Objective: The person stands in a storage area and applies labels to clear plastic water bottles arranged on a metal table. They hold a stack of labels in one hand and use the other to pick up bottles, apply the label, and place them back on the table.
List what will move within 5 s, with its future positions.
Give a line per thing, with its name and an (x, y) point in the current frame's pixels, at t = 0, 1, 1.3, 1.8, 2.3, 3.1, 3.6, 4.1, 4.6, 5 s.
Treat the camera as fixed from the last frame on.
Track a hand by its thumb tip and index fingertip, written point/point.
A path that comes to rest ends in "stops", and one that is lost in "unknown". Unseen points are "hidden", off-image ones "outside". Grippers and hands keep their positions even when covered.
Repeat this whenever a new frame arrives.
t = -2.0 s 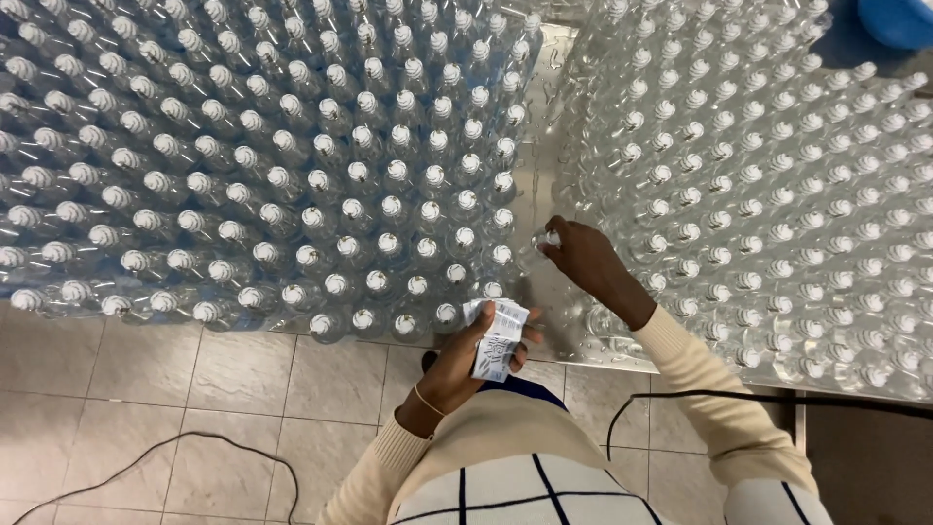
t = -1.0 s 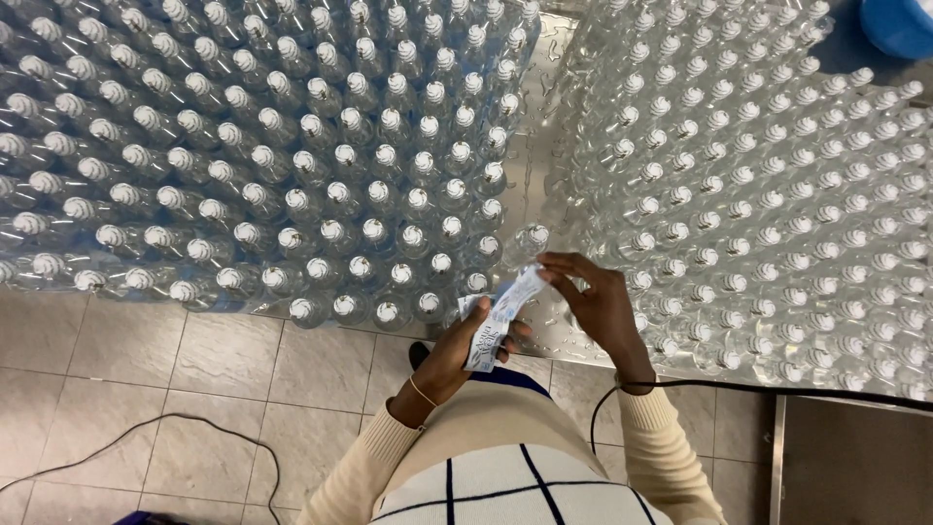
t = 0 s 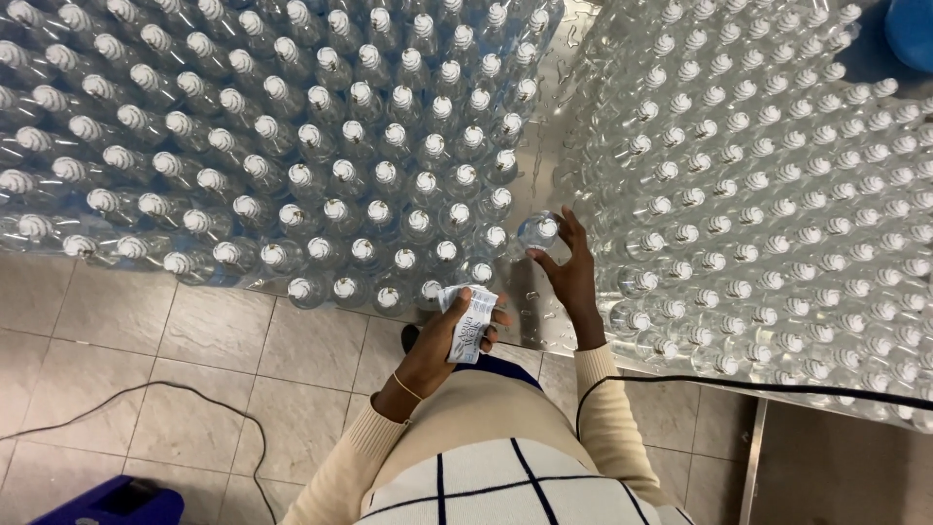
stack of blue-white labels: (469, 322) (450, 325) (454, 327) (435, 334) (414, 361) (436, 341) (448, 335) (490, 337) (499, 345) (497, 336)
clear water bottle: (538, 232) (530, 235) (535, 232) (600, 63) outside hidden hidden hidden hidden hidden
clear water bottle: hidden hidden hidden hidden hidden (622, 8) (557, 126) (535, 252) (547, 251) (547, 251)
blue-white sleeve label: (535, 232) (524, 241) (526, 240) (582, 92) hidden hidden hidden hidden hidden hidden
left hand: (468, 288)/(503, 300) (445, 291)/(485, 298) (448, 290)/(490, 301) (418, 303)/(468, 300) (392, 336)/(431, 323) (411, 312)/(453, 302) (429, 304)/(477, 297) (491, 301)/(534, 314) (507, 311)/(536, 328) (503, 300)/(536, 319)
right hand: (526, 252)/(567, 208) (506, 258)/(536, 234) (525, 252)/(562, 205) (580, 78)/(621, 30) outside outside (565, 118)/(574, 111) (546, 248)/(557, 230) (521, 321)/(522, 302) (540, 299)/(534, 277)

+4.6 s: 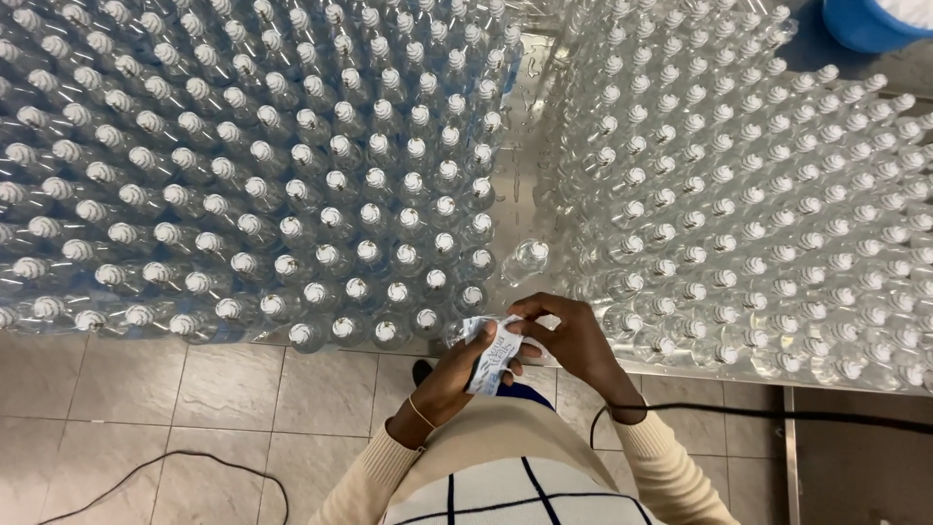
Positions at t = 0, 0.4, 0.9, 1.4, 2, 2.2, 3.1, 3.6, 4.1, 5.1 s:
stack of blue-white labels: (493, 354) (490, 346) (484, 345) (473, 347) (460, 350) (458, 350) (453, 346) (441, 365) (438, 377) (413, 373)
clear water bottle: (525, 261) (525, 261) (525, 261) (525, 261) (525, 261) (521, 260) (516, 250) (552, 44) outside hidden
blue-white sleeve label: hidden (506, 324) (532, 273) (534, 248) (528, 260) (516, 267) (511, 263) (546, 69) hidden hidden
left hand: (494, 320)/(527, 335) (490, 310)/(525, 325) (476, 314)/(513, 329) (459, 324)/(497, 321) (446, 322)/(485, 334) (443, 322)/(482, 334) (436, 322)/(474, 316) (414, 345)/(454, 335) (416, 372)/(452, 358) (388, 374)/(428, 355)
right hand: (512, 330)/(510, 311) (526, 305)/(517, 286) (555, 269)/(552, 255) (553, 253)/(547, 239) (524, 277)/(558, 231) (516, 279)/(545, 239) (530, 259)/(539, 226) (548, 55)/(563, 20) (481, 5)/outside outside

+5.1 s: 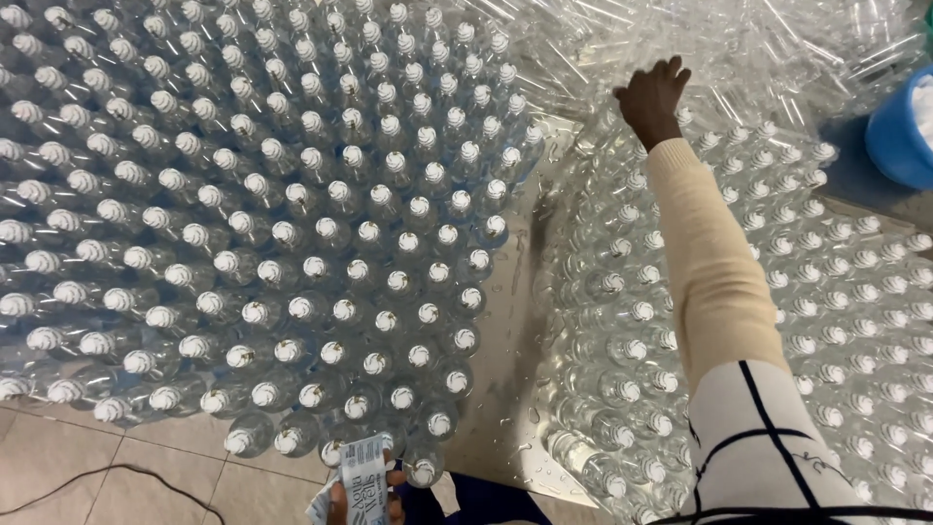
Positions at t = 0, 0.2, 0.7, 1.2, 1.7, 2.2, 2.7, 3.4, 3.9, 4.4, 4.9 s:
stack of blue-white labels: (363, 480) (369, 481) (366, 491) outside outside outside outside outside outside outside outside
clear water bottle: (604, 124) (593, 134) (523, 325) (515, 391) stops
left hand: (334, 481)/(385, 456) (342, 474)/(393, 451) (339, 472)/(397, 449) outside/(433, 513) outside outside outside outside outside outside outside
right hand: (611, 91)/(634, 95) (600, 109)/(620, 102) (536, 316)/(551, 303) (520, 455)/(526, 431) outside outside outside outside outside outside outside

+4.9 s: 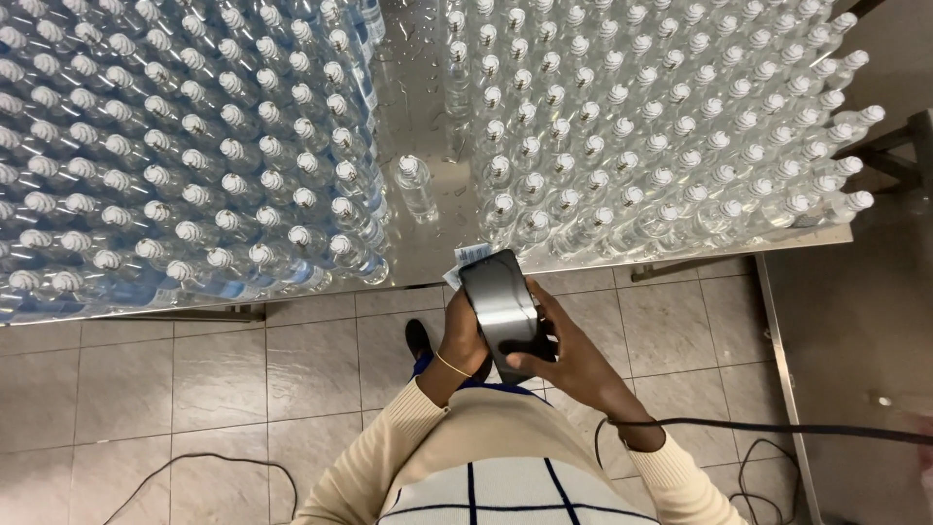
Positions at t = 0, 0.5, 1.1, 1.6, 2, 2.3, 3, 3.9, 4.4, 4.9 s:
stack of blue-white labels: (466, 265) (452, 263) (409, 266) (507, 283) (508, 289) (489, 279) (413, 267) (417, 270) (431, 282) (412, 277)
clear water bottle: (415, 188) (415, 188) (415, 188) (415, 188) (415, 188) (415, 188) (411, 188) (416, 208) stops
blue-white sleeve label: hidden hidden hidden hidden hidden hidden hidden hidden (435, 252) (409, 181)
black smartphone: (506, 314) (494, 314) (459, 341) hidden hidden hidden hidden hidden hidden hidden
left hand: (482, 278)/(493, 277) (470, 277)/(482, 274) (413, 268)/(460, 247) (508, 257)/(550, 258) (504, 265)/(543, 264) (483, 256)/(517, 252) (409, 234)/(442, 252) (407, 222)/(443, 248) (416, 238)/(453, 258) (389, 235)/(431, 245)
right hand: (509, 356)/(532, 276) (540, 332)/(525, 290) (497, 408)/(496, 302) unknown

